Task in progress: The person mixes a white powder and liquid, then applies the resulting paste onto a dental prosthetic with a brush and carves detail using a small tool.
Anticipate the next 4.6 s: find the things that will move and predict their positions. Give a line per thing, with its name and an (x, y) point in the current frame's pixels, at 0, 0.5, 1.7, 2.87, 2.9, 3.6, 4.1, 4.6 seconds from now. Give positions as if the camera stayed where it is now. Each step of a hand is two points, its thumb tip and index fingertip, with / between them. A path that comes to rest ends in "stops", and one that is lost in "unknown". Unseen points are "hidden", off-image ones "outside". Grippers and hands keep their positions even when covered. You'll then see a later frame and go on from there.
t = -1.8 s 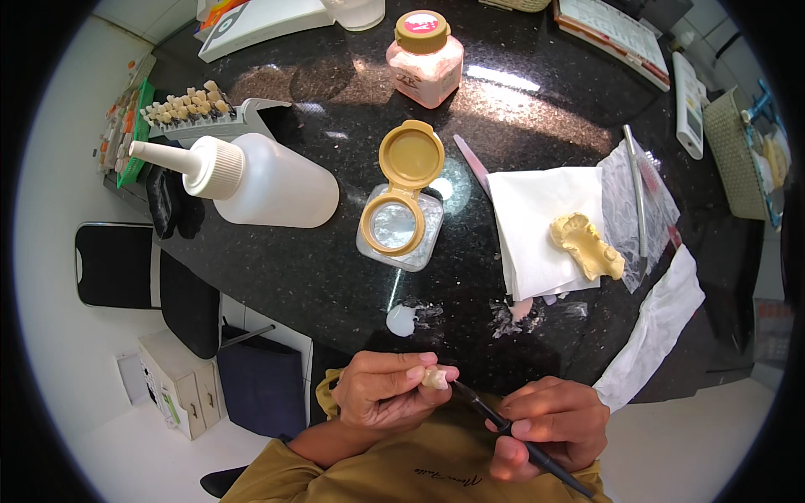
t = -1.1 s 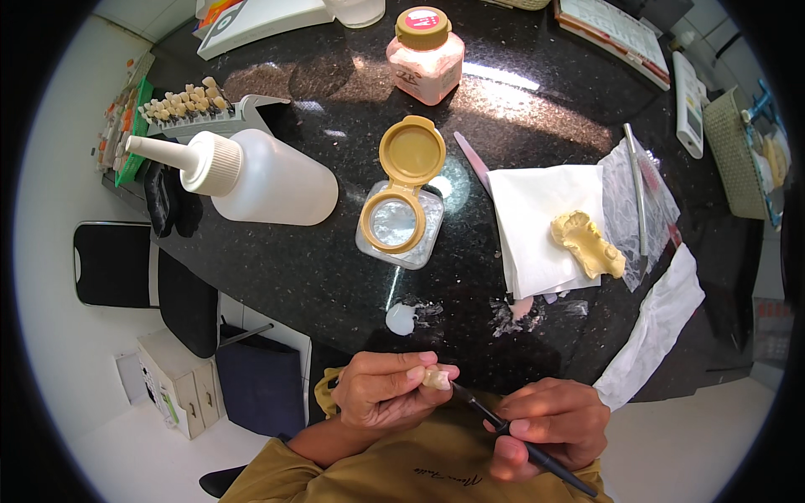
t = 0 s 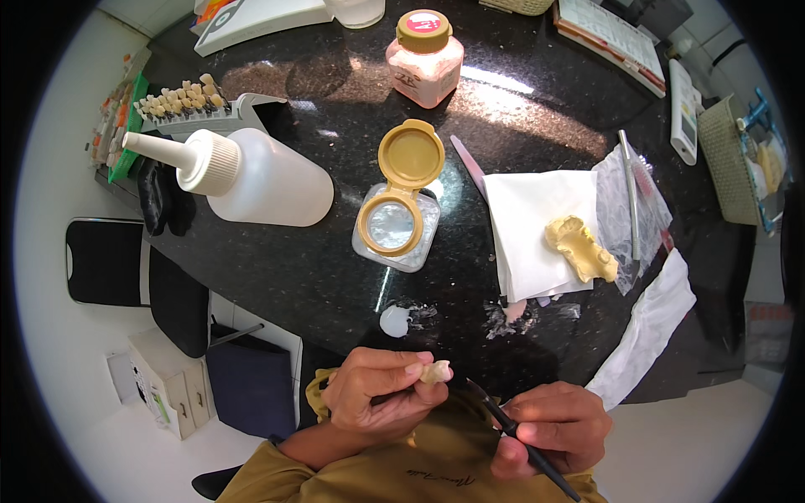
small dental bridge prosthetic: (436, 372) (437, 373) (436, 372) (547, 370) (550, 370) (541, 373) (522, 379) (496, 364)
black-handled brush: (522, 440) (510, 437) (554, 439) (658, 412) (655, 408) (633, 402) (661, 429) (727, 409)
left hand: (452, 368)/(410, 367) (450, 370)/(414, 369) (449, 367)/(412, 367) (516, 384)/(516, 379) (517, 384)/(517, 379) (519, 381)/(522, 375) (504, 388)/(496, 383) (479, 392)/(478, 383)
right hand: (485, 442)/(522, 425) (477, 436)/(514, 420) (524, 459)/(576, 427) (597, 379)/(615, 360) (589, 381)/(608, 359) (559, 390)/(575, 363) (607, 413)/(632, 364) (685, 370)/(687, 357)

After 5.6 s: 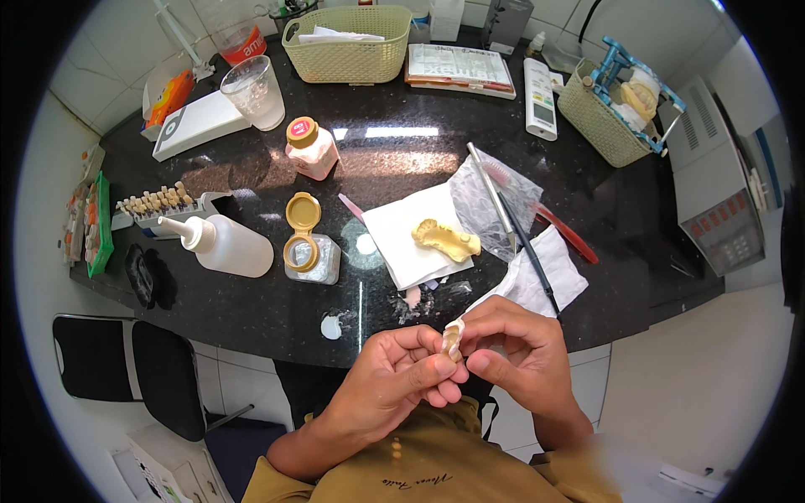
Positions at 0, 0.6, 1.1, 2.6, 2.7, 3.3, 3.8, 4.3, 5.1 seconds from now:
small dental bridge prosthetic: (453, 338) (473, 347) (516, 324) (548, 286) (530, 279) (476, 301) (469, 302) (466, 302) (459, 305)
yellow dental cast: (445, 239) (445, 239) (445, 239) (456, 304) (440, 304) (438, 323) (440, 322) (438, 322) (432, 321)
left hand: (440, 359)/(451, 355) (463, 361)/(462, 362) (473, 345)/(459, 331) (452, 326)/(415, 268) (449, 335)/(401, 271) (446, 350)/(388, 284) (448, 351)/(395, 287) (448, 350)/(393, 285) (441, 351)/(390, 280)
right hand: (463, 359)/(455, 330) (472, 367)/(466, 348) (503, 337)/(498, 315) (536, 304)/(525, 283) (524, 300)/(513, 277) (490, 327)/(477, 294) (484, 330)/(472, 295) (482, 329)/(471, 297) (477, 331)/(466, 302)

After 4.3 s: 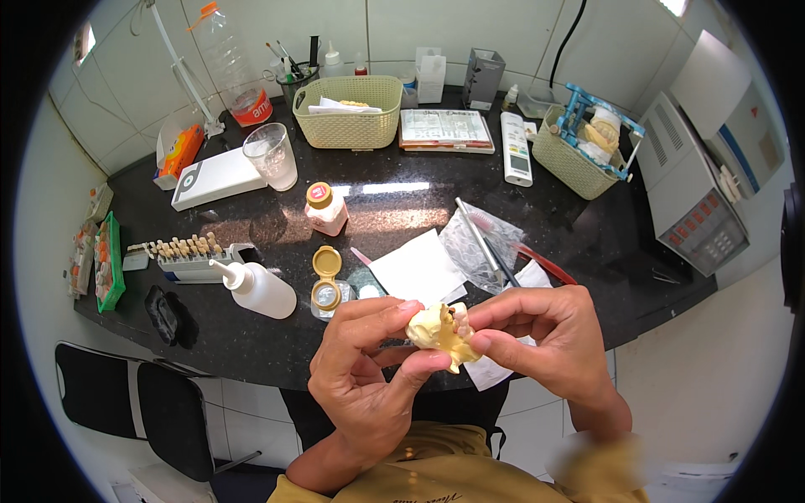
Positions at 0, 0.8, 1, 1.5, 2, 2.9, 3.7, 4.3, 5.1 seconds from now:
small dental bridge prosthetic: (462, 321) (456, 324) (456, 325) (454, 326) (452, 332) (450, 335) (448, 337) (437, 332) (440, 328)
yellow dental cast: (441, 333) (436, 333) (436, 334) (434, 334) (437, 337) (434, 343) (433, 347) (426, 339) (432, 338)
left hand: (450, 355)/(407, 307) (446, 356)/(405, 305) (448, 362)/(402, 307) (443, 355)/(405, 303) (443, 356)/(402, 305) (440, 363)/(400, 308) (436, 365)/(402, 317) (420, 354)/(389, 308) (419, 341)/(396, 316)
right hand: (475, 339)/(465, 318) (471, 341)/(461, 322) (470, 343)/(461, 322) (466, 349)/(460, 325) (477, 342)/(472, 307) (473, 345)/(463, 317) (464, 358)/(463, 322) (456, 371)/(464, 319) (456, 373)/(456, 323)

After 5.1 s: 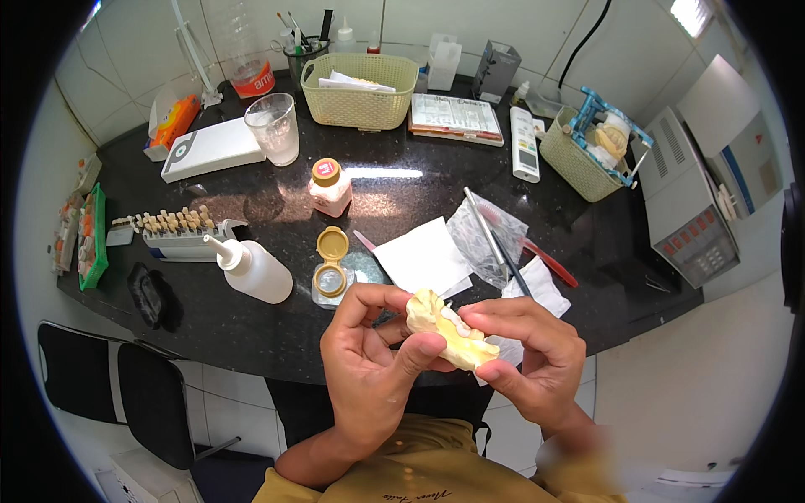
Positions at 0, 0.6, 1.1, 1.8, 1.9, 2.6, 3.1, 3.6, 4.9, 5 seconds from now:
small dental bridge prosthetic: (458, 322) (440, 320) (448, 327) (443, 328) (441, 329) (454, 336) (454, 355) hidden hidden hidden
yellow dental cast: (449, 332) (437, 330) (437, 337) (432, 343) (430, 344) (443, 345) (442, 354) (433, 352) stops
silver craft knife: (485, 231) (485, 231) (485, 231) (485, 231) (485, 231) (485, 231) (485, 231) (480, 221) (501, 360) (492, 364)
left hand: (439, 335)/(410, 306) (422, 335)/(394, 308) (440, 357)/(393, 315) (445, 367)/(403, 323) (445, 370)/(403, 325) (439, 362)/(407, 320) (430, 334)/(437, 321) (450, 369)/(438, 316) (426, 375)/(415, 329) (423, 373)/(416, 326)
right hand: (470, 369)/(474, 317) (468, 357)/(471, 306) (465, 339)/(466, 311) (452, 339)/(464, 323) (450, 338)/(463, 323) (467, 354)/(482, 311) (528, 242)/(530, 241) (501, 248)/(496, 228) (491, 392)/(502, 369) (477, 394)/(484, 375)

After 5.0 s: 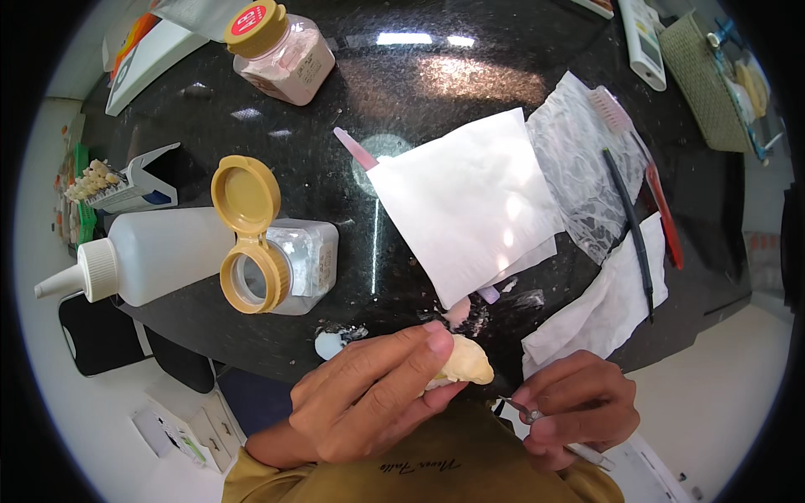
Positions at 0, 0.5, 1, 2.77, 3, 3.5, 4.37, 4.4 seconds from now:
yellow dental cast: (460, 362) (472, 358) (475, 359) (469, 361) (466, 360) (389, 386) (371, 426) (370, 425)
silver craft knife: (556, 435) (549, 430) (552, 424) (566, 425) (564, 425) (687, 365) (576, 217) (576, 217)
left hand: (448, 377)/(447, 328) (459, 378)/(451, 340) (458, 381)/(454, 341) (460, 384)/(448, 341) (459, 383)/(445, 339) (423, 432)/(398, 320) (310, 458)/(405, 349) (309, 456)/(405, 350)
right hand: (516, 446)/(537, 430) (501, 415)/(526, 400) (501, 410)/(525, 396) (519, 421)/(537, 401) (521, 422)/(539, 401) (625, 390)/(641, 342) (649, 268)/(659, 242) (652, 267)/(661, 242)

